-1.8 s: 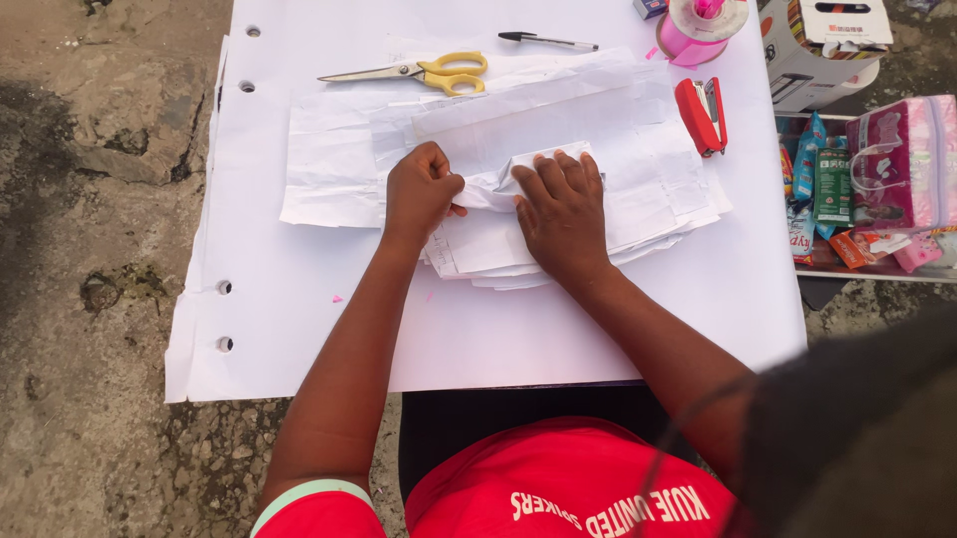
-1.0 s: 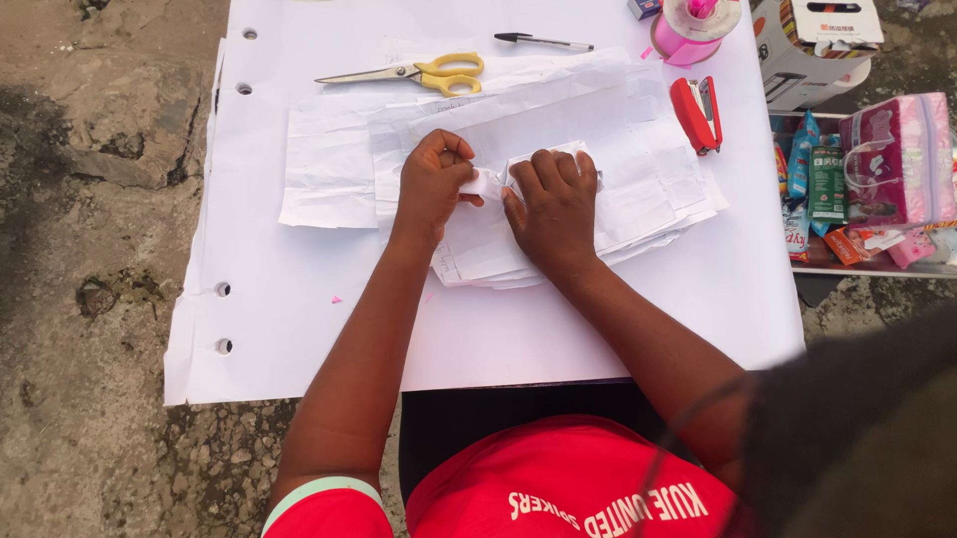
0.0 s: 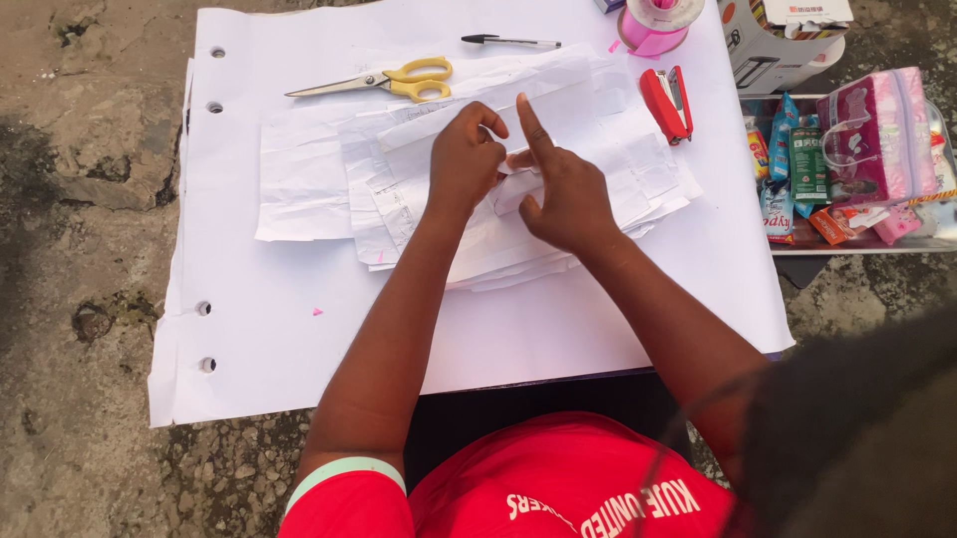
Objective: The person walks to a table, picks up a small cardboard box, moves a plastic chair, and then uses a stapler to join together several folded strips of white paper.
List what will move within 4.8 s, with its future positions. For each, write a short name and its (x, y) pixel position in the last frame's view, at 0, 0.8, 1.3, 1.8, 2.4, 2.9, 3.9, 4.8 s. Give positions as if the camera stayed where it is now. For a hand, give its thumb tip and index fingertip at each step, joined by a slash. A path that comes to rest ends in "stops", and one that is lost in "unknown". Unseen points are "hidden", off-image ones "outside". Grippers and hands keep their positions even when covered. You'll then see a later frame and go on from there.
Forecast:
folded white paper packet: (520, 175) (539, 164) (537, 169) (524, 173) (532, 177) (538, 177) (529, 175) (527, 175)
red stapler: (665, 105) (665, 105) (665, 105) (665, 105) (665, 105) (665, 105) (666, 100) (598, 178)
left hand: (496, 152)/(498, 139) (534, 185)/(516, 155) (533, 186)/(523, 167) (509, 193)/(485, 138) (509, 193)/(497, 131) (509, 187)/(517, 185) (521, 201)/(517, 183) (520, 184)/(525, 174)
right hand: (530, 203)/(526, 95) (559, 173)/(541, 101) (528, 150)/(539, 127) (531, 159)/(540, 146) (536, 166)/(550, 159) (536, 166)/(551, 161) (664, 97)/(683, 80) (635, 174)/(605, 157)

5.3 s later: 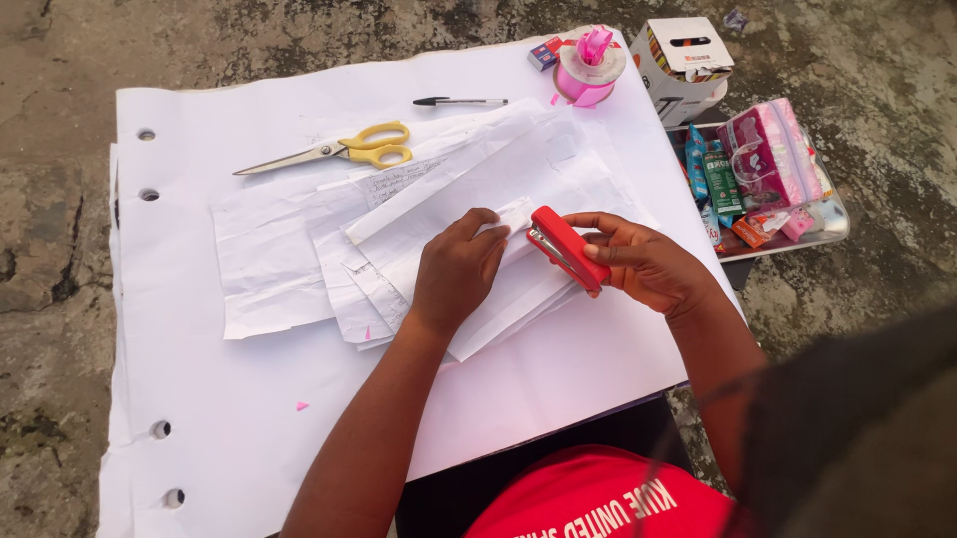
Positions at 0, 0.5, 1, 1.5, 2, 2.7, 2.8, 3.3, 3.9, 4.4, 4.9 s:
red stapler: (568, 250) (558, 249) (549, 245) (548, 247) (548, 252) (547, 251) (548, 250) (549, 256) (547, 251) (560, 267) (575, 299)
left hand: (504, 242)/(506, 233) (507, 244)/(508, 232) (505, 242)/(510, 235) (506, 245)/(510, 236) (507, 245)/(510, 234) (505, 245)/(516, 232) (506, 243)/(517, 232) (504, 251)/(519, 238) stops
right hand: (588, 244)/(562, 221) (576, 241)/(553, 221) (557, 228)/(551, 230) (538, 208)/(543, 238) (533, 219)/(549, 234) (545, 210)/(541, 236) (545, 211)/(542, 236) (534, 219)/(545, 236) (529, 243)/(550, 239) (568, 278)/(583, 256) (579, 340)/(610, 328)

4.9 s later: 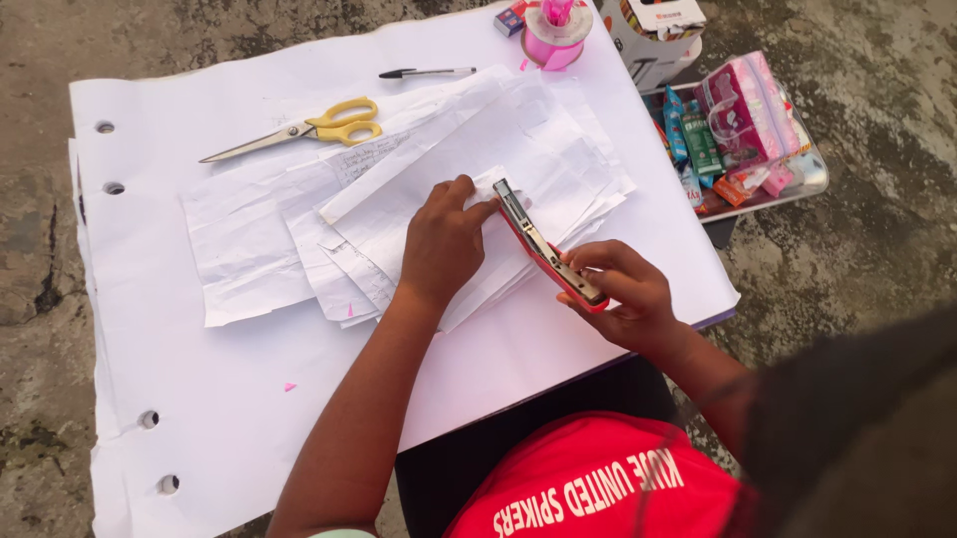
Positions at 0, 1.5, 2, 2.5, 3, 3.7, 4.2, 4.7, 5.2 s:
red stapler: (547, 254) (525, 213) (527, 217) (531, 216) (592, 180) (568, 121) stops
left hand: (472, 218)/(499, 200) (480, 215)/(490, 169) (474, 211)/(497, 182) (481, 217)/(485, 152) (488, 215)/(490, 191) (489, 233)/(500, 196) stops
right hand: (557, 297)/(585, 282) (512, 186)/(524, 199) (510, 191)/(528, 195) (527, 188)/(528, 209) (592, 174)/(587, 160) (553, 139)/(572, 105) (555, 142)/(573, 106) (553, 131)/(575, 106) (559, 126)/(574, 108)

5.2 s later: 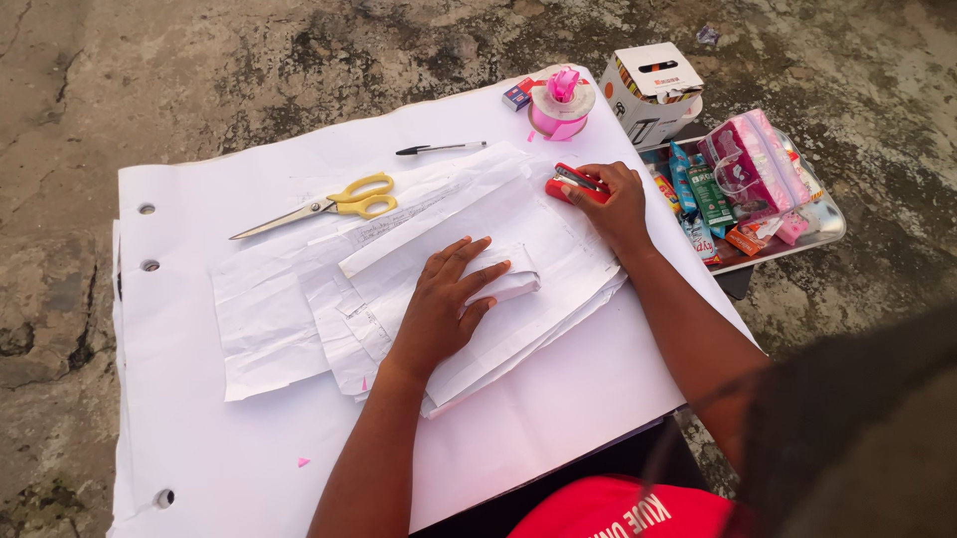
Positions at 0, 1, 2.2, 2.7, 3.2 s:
folded white paper packet: (499, 276) (489, 263) (469, 260) stops
left hand: (496, 303)/(507, 265) (482, 292)/(491, 249) (465, 289)/(470, 242) stops
right hand: (565, 192)/(579, 174) (562, 200)/(570, 163) (493, 235)/(474, 196) (579, 96)/(580, 75) (578, 78)/(582, 68)

